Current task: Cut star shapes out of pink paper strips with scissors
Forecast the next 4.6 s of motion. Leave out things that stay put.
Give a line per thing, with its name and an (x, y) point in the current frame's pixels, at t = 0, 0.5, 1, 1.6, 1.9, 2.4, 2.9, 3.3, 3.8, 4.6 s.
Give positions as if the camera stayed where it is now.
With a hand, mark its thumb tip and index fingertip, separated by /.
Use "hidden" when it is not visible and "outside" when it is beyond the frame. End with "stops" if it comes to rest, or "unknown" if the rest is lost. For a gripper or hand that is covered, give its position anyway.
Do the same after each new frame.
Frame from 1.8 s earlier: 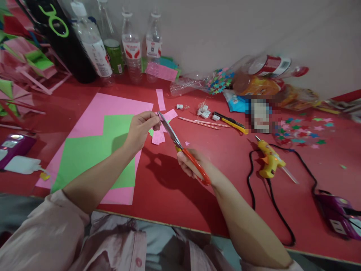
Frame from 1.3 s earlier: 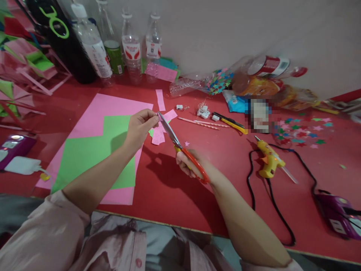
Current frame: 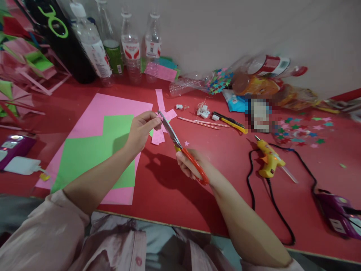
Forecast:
scissors with red and yellow handles: (180, 146) (194, 134) (193, 135) (197, 134) (195, 134) (180, 147) stops
small pink paper star: (159, 116) (178, 153) (181, 150) (181, 149) (178, 141) (159, 116) stops
left hand: (160, 119)/(159, 125) (176, 153)/(171, 156) (179, 154)/(177, 155) (179, 150)/(176, 152) (176, 141)/(173, 143) (157, 119)/(155, 121) stops
right hand: (172, 150)/(182, 163) (179, 146)/(184, 152) (179, 148)/(184, 152) (183, 147)/(186, 150) (184, 143)/(186, 152) (173, 156)/(180, 163) (173, 156)/(184, 165) (174, 153)/(182, 164) (175, 152)/(183, 164) (175, 151)/(185, 162)

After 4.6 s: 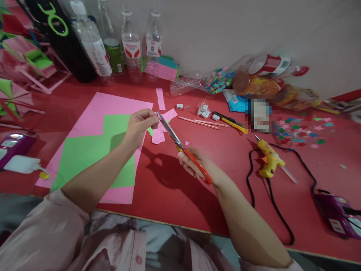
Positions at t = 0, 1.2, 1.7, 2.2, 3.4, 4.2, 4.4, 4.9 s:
scissors with red and yellow handles: (182, 148) (181, 146) (180, 146) (178, 146) (177, 146) (212, 127) (213, 127) (215, 127)
small pink paper star: (159, 115) (158, 114) (159, 115) (158, 115) (159, 115) (179, 144) (183, 147) (187, 145)
left hand: (158, 119)/(156, 122) (158, 117)/(157, 120) (160, 119)/(159, 124) (160, 119)/(157, 124) (160, 119)/(159, 124) (176, 143)/(173, 148) (181, 144)/(178, 148) (171, 127)/(169, 131)
right hand: (175, 151)/(185, 162) (173, 150)/(185, 161) (174, 151)/(181, 162) (171, 151)/(177, 163) (170, 150)/(180, 162) (206, 125)/(198, 140) (205, 125)/(199, 139) (207, 126)/(201, 140)

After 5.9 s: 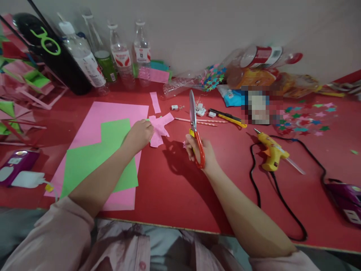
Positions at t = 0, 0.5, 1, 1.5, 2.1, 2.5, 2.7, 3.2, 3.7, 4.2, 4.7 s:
scissors with red and yellow handles: (195, 129) (195, 129) (200, 127) (190, 132) (203, 130) (197, 129) (200, 130) (179, 143) (176, 146) (177, 146) (182, 139)
pink paper strip with drawn stars: (164, 120) (162, 124) (176, 143) (174, 161) (176, 150) (162, 156) (163, 152) (148, 123) (152, 130) (151, 131) (158, 121)
left hand: (155, 131)/(151, 133) (147, 129)/(148, 137) (159, 136)/(164, 138) (165, 148)/(169, 149) (170, 145)/(165, 148) (169, 152)/(165, 154) (171, 146)/(170, 152) (152, 118)/(151, 126) (158, 124)/(156, 131) (157, 123)/(157, 131) (173, 147)/(172, 133)
right hand: (185, 132)/(187, 144) (185, 133)/(187, 144) (188, 132)/(190, 145) (173, 149)/(179, 148) (179, 143)/(189, 142) (175, 145)/(185, 144) (178, 142)/(187, 145) (170, 157)/(184, 159) (169, 157)/(183, 162) (169, 152)/(180, 162) (179, 142)/(176, 158)

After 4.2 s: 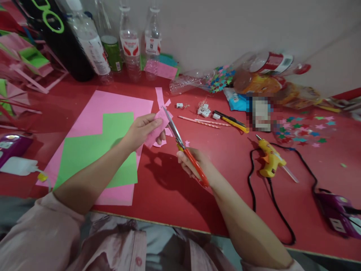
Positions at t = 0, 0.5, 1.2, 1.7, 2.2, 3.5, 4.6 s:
scissors with red and yellow handles: (182, 145) (188, 138) (177, 148) (177, 148) (177, 147) (177, 148) (192, 137)
pink paper strip with drawn stars: (157, 126) (166, 117) (137, 123) (136, 123) (135, 121) (135, 119) (159, 115)
left hand: (165, 119)/(163, 127) (179, 145)/(178, 131) (158, 117)/(155, 131) (157, 118)/(155, 131) (156, 118)/(153, 130) (155, 118)/(153, 131) (143, 105)/(150, 109)
right hand: (174, 150)/(182, 161) (185, 141)/(180, 157) (169, 157)/(178, 166) (172, 154)/(178, 166) (172, 155)/(178, 167) (172, 154)/(179, 166) (191, 144)/(193, 157)

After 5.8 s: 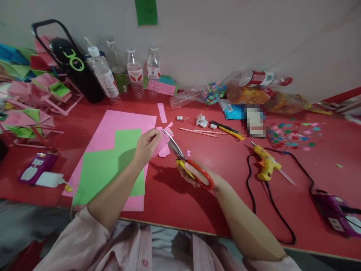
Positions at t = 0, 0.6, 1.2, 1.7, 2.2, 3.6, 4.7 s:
scissors with red and yellow handles: (185, 156) (178, 158) (177, 159) (177, 160) (189, 148) (182, 159) (181, 159)
pink paper strip with drawn stars: (160, 142) (162, 140) (162, 142) (161, 144) (167, 170) (150, 123) (151, 122)
left hand: (162, 134)/(157, 142) (161, 135)/(156, 144) (160, 134)/(156, 143) (160, 135)/(156, 143) (178, 159)/(174, 166) (162, 137)/(159, 138) (163, 137)/(160, 139)

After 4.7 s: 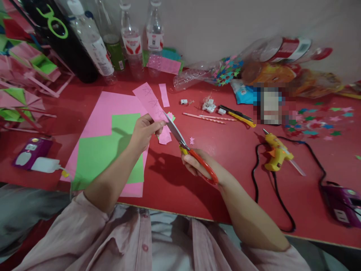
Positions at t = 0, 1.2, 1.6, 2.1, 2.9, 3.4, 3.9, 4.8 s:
pink paper strip with drawn stars: (151, 104) (152, 102) (148, 103) (149, 118) (149, 118) (153, 101) (168, 93) (172, 94)
left hand: (165, 122)/(161, 124) (164, 123)/(162, 124) (159, 118)/(157, 125) (164, 121)/(163, 133) (164, 120)/(161, 132) (159, 113)/(156, 121) (159, 114)/(155, 120) (159, 116)/(156, 121)
right hand: (182, 155)/(188, 165) (181, 153)/(189, 162) (181, 153)/(187, 162) (183, 149)/(183, 161) (179, 149)/(186, 163) (179, 149)/(185, 162) (175, 152)/(187, 162) (177, 152)/(183, 164)

